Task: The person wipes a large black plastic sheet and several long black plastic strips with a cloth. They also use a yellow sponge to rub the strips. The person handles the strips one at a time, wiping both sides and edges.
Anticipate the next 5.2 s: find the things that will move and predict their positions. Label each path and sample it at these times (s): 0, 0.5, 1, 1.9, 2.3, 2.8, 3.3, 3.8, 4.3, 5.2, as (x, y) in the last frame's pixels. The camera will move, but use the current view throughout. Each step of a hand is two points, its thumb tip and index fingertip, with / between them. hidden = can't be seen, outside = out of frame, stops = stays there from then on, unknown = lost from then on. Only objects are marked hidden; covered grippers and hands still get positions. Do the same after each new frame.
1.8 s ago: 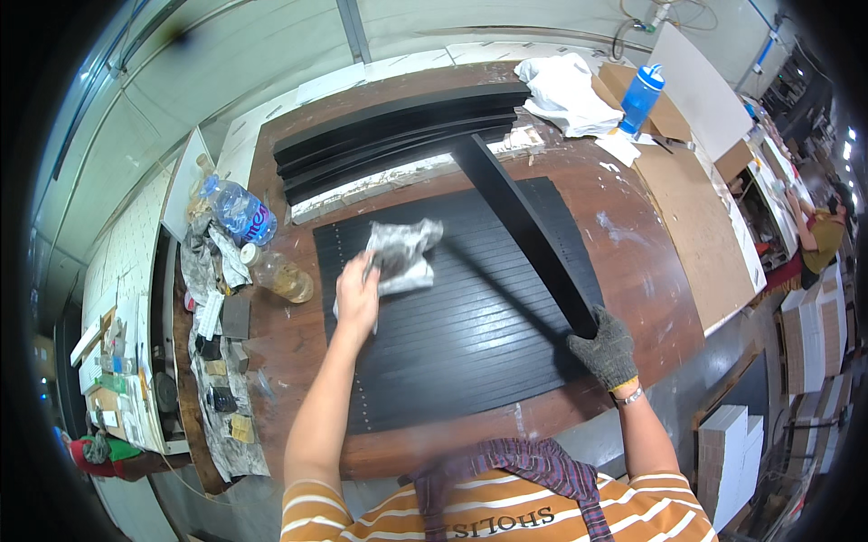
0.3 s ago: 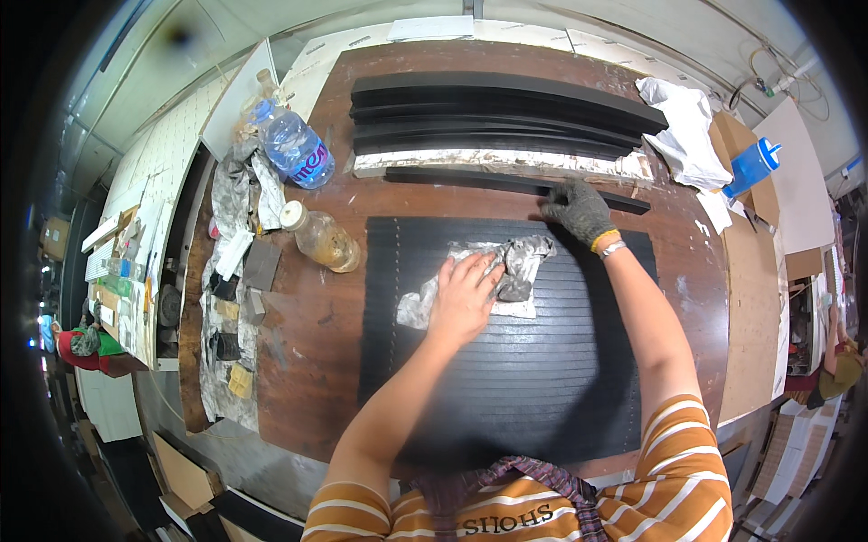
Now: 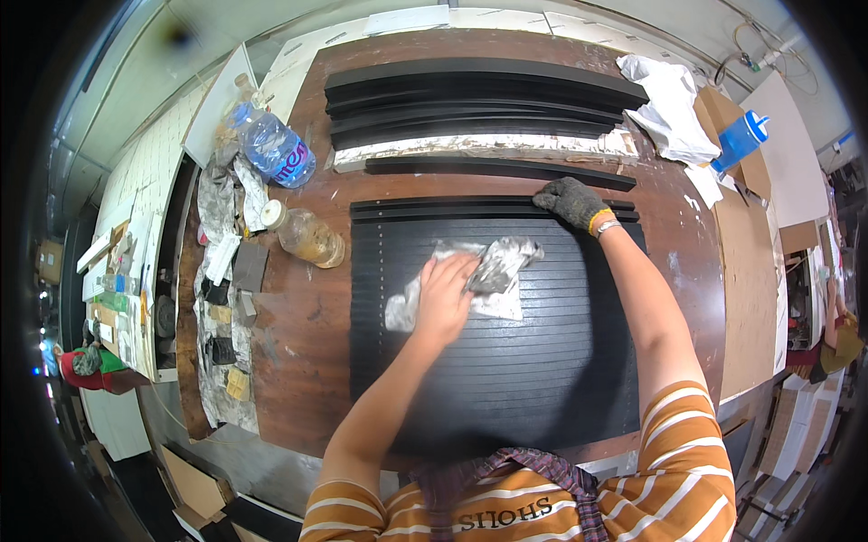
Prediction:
stained white cloth: (486, 278) (479, 234) (399, 272) (531, 301) (293, 272) (550, 426) (351, 305) (527, 440) (294, 309) (515, 453)
long black plastic strip: (495, 206) (561, 266) (555, 353) (504, 381) (471, 340) (514, 339) (484, 414) (589, 421) outside (650, 434)
left hand: (469, 292)/(475, 264) (507, 307)/(502, 276) (380, 301)/(395, 256) (510, 348)/(518, 301) (260, 241)/(257, 220) (524, 445)/(542, 427) (336, 248)/(331, 216) (559, 427)/(564, 406) (315, 316)/(307, 301) (513, 457)/(517, 440)
right hand: (536, 201)/(542, 199) (560, 283)/(580, 256) (607, 423)/(627, 402) (491, 446)/(542, 412) (514, 446)/(552, 427) (522, 438)/(560, 412) (532, 487)/(558, 467) (575, 432)/(587, 406) (775, 480)/(766, 473) (647, 371)/(599, 368)

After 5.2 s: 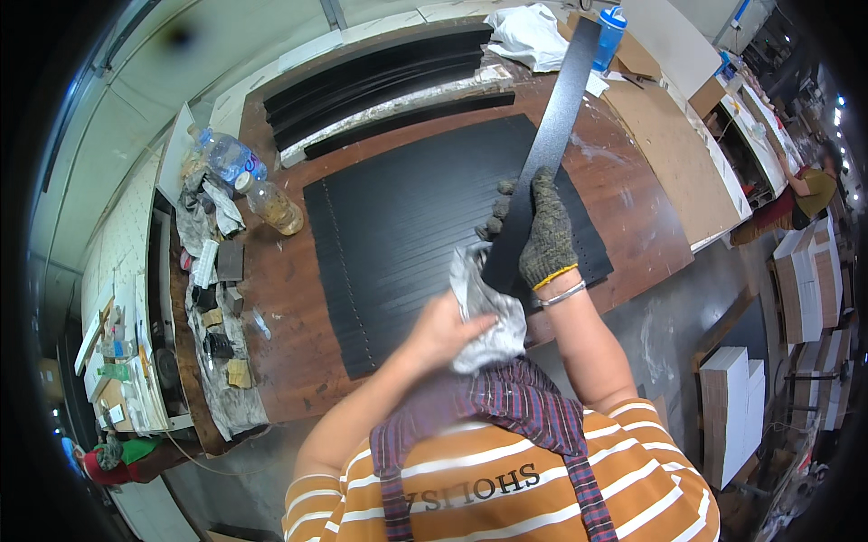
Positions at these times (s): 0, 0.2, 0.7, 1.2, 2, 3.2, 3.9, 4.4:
stained white cloth: (488, 314) (420, 316) (332, 169) (366, 261) (373, 275) (390, 226) (406, 194) (372, 329)
long black plastic strip: (542, 169) (568, 153) (429, 288) (411, 194) (393, 119) stops
long black plastic strip: hidden hidden hidden hidden (410, 162) (475, 242) (398, 152) (539, 210)
left hand: (487, 317)/(485, 302) (417, 311)/(412, 296) (329, 182)/(318, 179) (370, 270)/(352, 259) (372, 277)/(352, 268) (408, 225)/(421, 201) (430, 196)/(428, 175) (376, 350)/(371, 335)
right hand: (545, 170)/(508, 189) (581, 164)/(548, 190) (520, 351)/(503, 340) (499, 237)/(513, 233) (429, 128)/(434, 117) (530, 274)/(536, 244) (455, 254)/(473, 215) (650, 107)/(624, 110)

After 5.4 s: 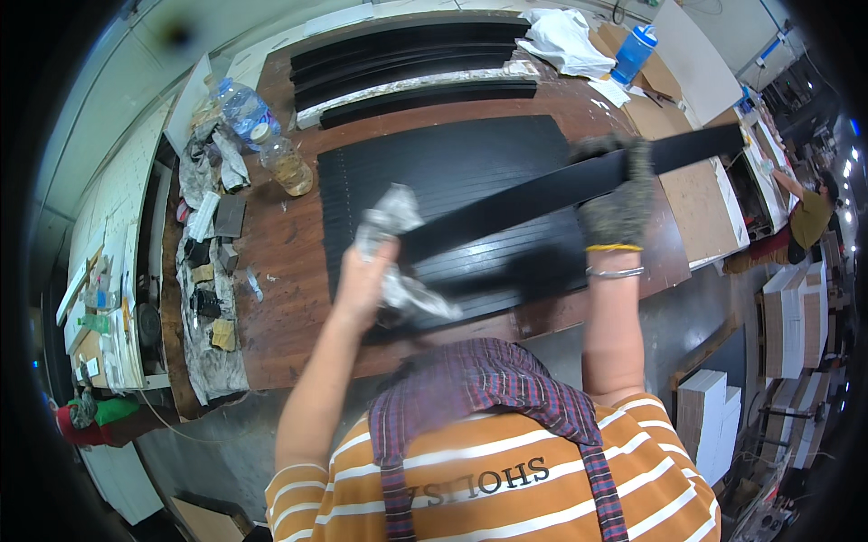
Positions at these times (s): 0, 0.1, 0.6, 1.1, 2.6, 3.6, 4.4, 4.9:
stained white cloth: (397, 257) (463, 290) (427, 215) (311, 246) (311, 246) (311, 245) (313, 256) (315, 254)
long black plastic strip: (563, 187) (572, 178) (476, 271) (445, 257) (410, 252) (447, 192) (417, 104) (424, 104)
left hand: (397, 246)/(401, 244) (461, 283)/(457, 271) (429, 240)/(423, 197) (305, 215)/(319, 201) (342, 227)/(344, 210) (332, 237)/(321, 212) (361, 261)/(348, 230) (360, 259)/(345, 230)
right hand: (640, 144)/(615, 144) (582, 147)/(558, 156) (537, 352)/(529, 347) (554, 359)/(539, 349) (514, 305)/(504, 271) (530, 220)/(508, 188) (450, 104)/(447, 99) (449, 117)/(461, 118)

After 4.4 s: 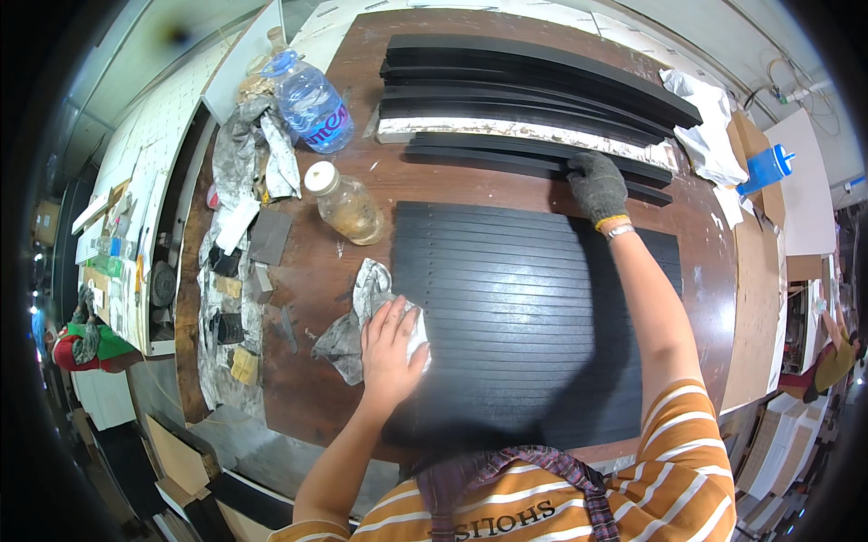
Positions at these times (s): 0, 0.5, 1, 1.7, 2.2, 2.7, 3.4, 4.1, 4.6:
stained white cloth: (366, 325) (369, 323) (367, 330) (500, 420) (383, 345) (383, 353) (380, 395) (379, 462) (379, 462)
long black plastic strip: (536, 214) (536, 201) (567, 315) (543, 407) (519, 397) (512, 403) (501, 398) (497, 399) (496, 421)
left hand: (421, 347)/(415, 311) (420, 343)/(411, 308) (350, 316)/(344, 282) (491, 401)/(487, 371) (353, 294)/(384, 280) (364, 304)/(363, 277) (365, 325)/(369, 295) (387, 360)/(388, 324) (390, 398)/(408, 361)
right hand: (575, 173)/(572, 163) (571, 192)/(580, 194) (607, 366)/(618, 330) (562, 467)/(582, 443) (551, 490)/(573, 469) (542, 492)/(562, 470) (541, 492)/(562, 469) stops

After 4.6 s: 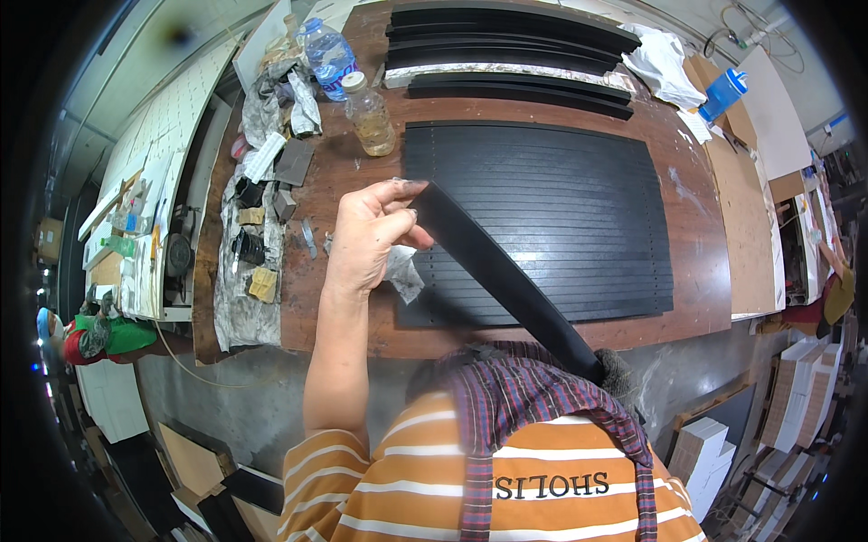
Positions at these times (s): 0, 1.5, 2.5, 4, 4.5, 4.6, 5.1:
stained white cloth: (397, 268) (385, 241) (582, 247) (459, 246) (408, 234) (393, 236) (432, 239)
long black plastic strip: (509, 282) (525, 271) (587, 187) (562, 229) (556, 228) (561, 230) (552, 217)
left hand: (409, 217)/(424, 189) (380, 232)/(372, 211) (549, 259)/(592, 254) (455, 206)/(447, 190) (355, 191)/(366, 190) (330, 190)/(340, 184) (425, 255)/(415, 197)
right hand: (565, 376)/(581, 349) (565, 371)/(584, 345) (573, 262)/(565, 225) (565, 242)/(575, 245) (565, 242)/(582, 248) (568, 239)/(583, 247) (626, 237)/(629, 239)

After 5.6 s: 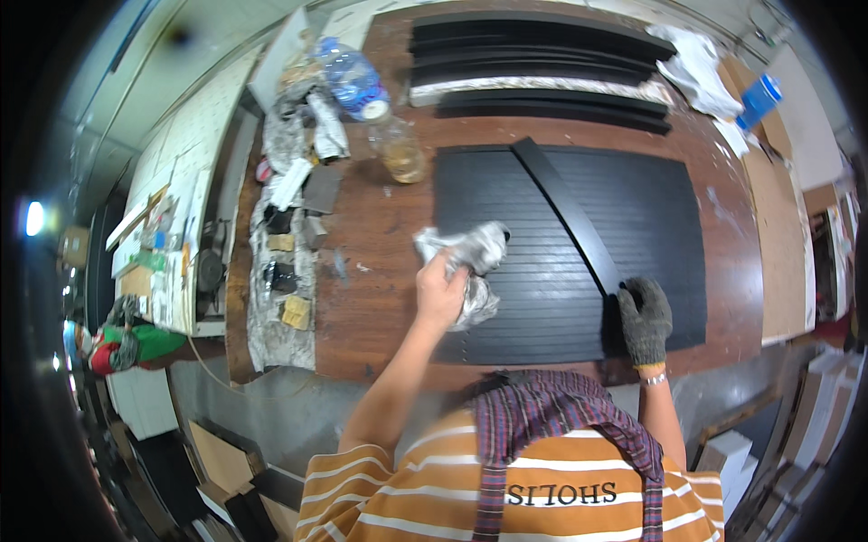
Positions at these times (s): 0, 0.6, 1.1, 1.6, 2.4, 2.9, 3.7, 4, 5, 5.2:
stained white cloth: (465, 271) (415, 243) (448, 244) (472, 241) (435, 256) (447, 265) (397, 286) (412, 274) (497, 241) (497, 241)
long black plastic strip: (583, 237) (583, 237) (583, 237) (583, 237) (583, 237) (583, 237) (583, 237) (583, 237) (588, 269) (586, 268)
small bottle of yellowish liquid: (396, 145) (396, 145) (401, 140) (410, 130) (448, 176) (462, 173) (368, 135) (420, 162) (377, 158) (344, 165)
left hand: (464, 270)/(461, 249) (372, 250)/(376, 227) (410, 248)/(407, 222) (455, 215)/(456, 210) (404, 226)/(396, 193) (407, 230)/(410, 216) (355, 256)/(362, 240) (387, 231)/(391, 209) (377, 147)/(389, 133) (322, 144)/(321, 130)
right hand: (623, 294)/(630, 286) (516, 206)/(528, 169) (403, 164)/(404, 131) (420, 164)/(416, 111) (479, 189)/(460, 149) (491, 175)/(472, 152) (384, 166)/(367, 140) (483, 193)/(491, 143) (632, 384)/(654, 368) (626, 382)/(649, 364)

